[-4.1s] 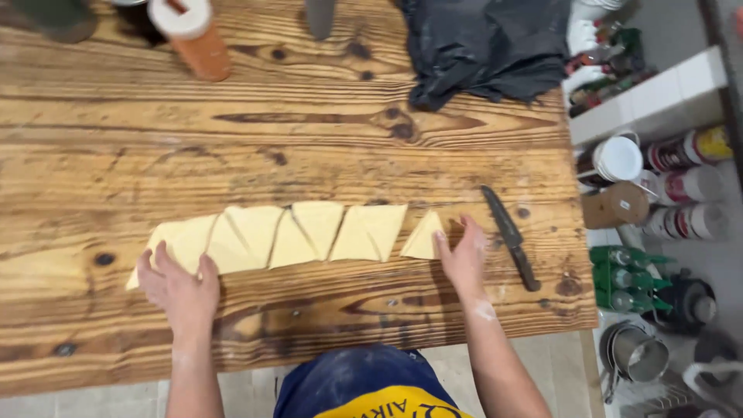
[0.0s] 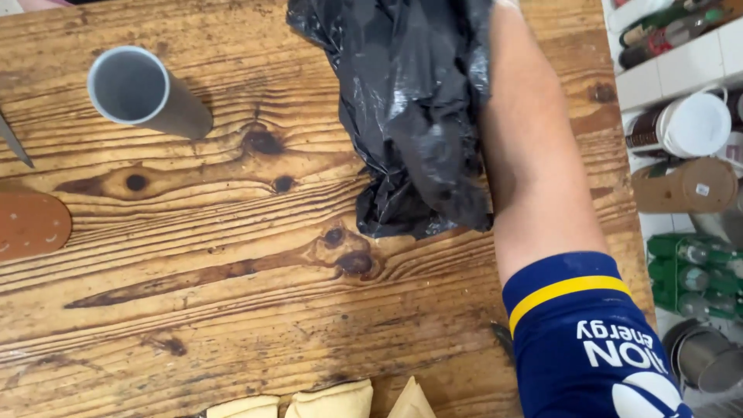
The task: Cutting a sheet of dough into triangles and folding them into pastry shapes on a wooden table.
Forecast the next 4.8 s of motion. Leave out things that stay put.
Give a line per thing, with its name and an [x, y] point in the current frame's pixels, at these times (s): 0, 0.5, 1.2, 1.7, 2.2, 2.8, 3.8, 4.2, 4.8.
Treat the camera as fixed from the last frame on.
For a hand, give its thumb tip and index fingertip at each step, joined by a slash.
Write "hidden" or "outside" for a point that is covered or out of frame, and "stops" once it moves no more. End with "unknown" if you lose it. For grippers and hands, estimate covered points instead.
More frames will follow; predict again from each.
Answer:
black plastic bag: hidden [415, 89] [425, 202] stops
dark-handled kitchen knife: [503, 337] [503, 337] [503, 337] [503, 337] [503, 337] [525, 356] outside outside outside
dough triangle: [411, 403] [411, 403] [411, 403] outside outside [453, 414] outside outside outside

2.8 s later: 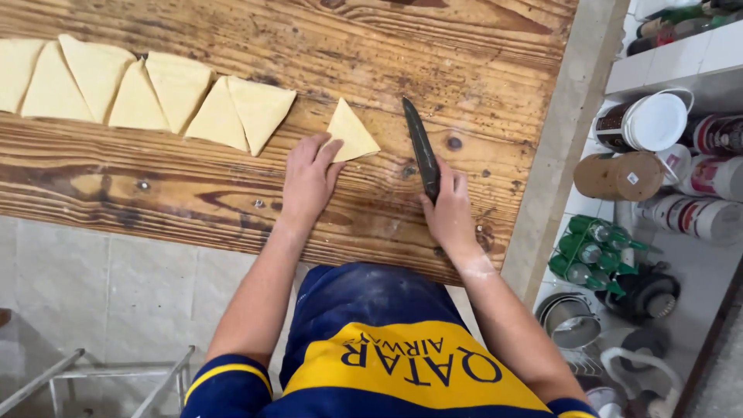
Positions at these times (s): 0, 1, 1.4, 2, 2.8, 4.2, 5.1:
dark-handled kitchen knife: [425, 160] [361, 185] [414, 172] [415, 183] stops
dough triangle: [349, 134] [347, 131] [346, 134] [378, 166] outside hidden outside
dough triangle: hidden hidden hidden hidden [366, 106] outside outside
dough triangle: [261, 108] [261, 108] [261, 108] [261, 108] [261, 108] [264, 113] [329, 155]
left hand: [346, 165]/[337, 141] [338, 159]/[336, 147] [347, 160]/[327, 141] [389, 190]/[367, 154] [357, 107]/[359, 86] [268, 189]/[270, 178] [316, 166]/[313, 151]
right hand: [419, 200]/[438, 159] [373, 224]/[360, 181] [415, 217]/[407, 178] [368, 201]/[381, 148] [546, 7]/outside [278, 110]/[283, 79] [328, 171]/[325, 135]

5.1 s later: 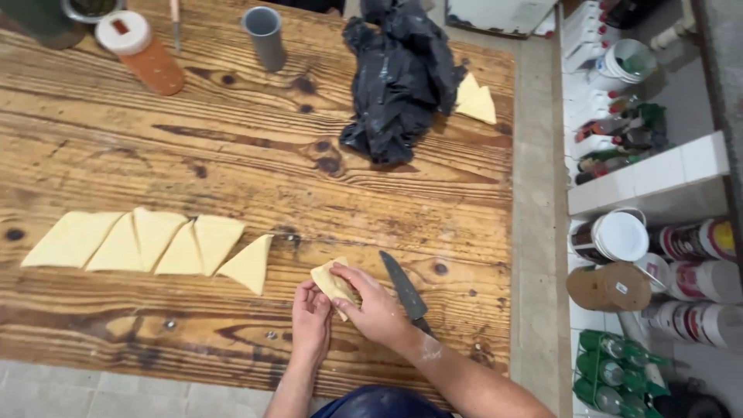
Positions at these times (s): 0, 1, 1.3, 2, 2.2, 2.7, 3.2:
dough triangle: [334, 283] [390, 245] [476, 114] stops
dough triangle: [250, 266] [250, 266] [250, 266] [241, 269] [243, 273] [331, 271] [453, 156]
dough triangle: hidden hidden hidden hidden hidden [323, 283] [379, 287]
left hand: [324, 293]/[321, 281] [393, 272]/[383, 243] [353, 284]/[352, 267] [262, 325]/[259, 314] [234, 316]/[230, 304] [323, 280]/[315, 259] [375, 283]/[373, 266]
right hand: [335, 297]/[332, 267] [409, 240]/[400, 230] [469, 150]/[483, 138] [247, 267]/[254, 242] [254, 276]/[260, 251] [348, 259]/[336, 252] [456, 170]/[456, 166]

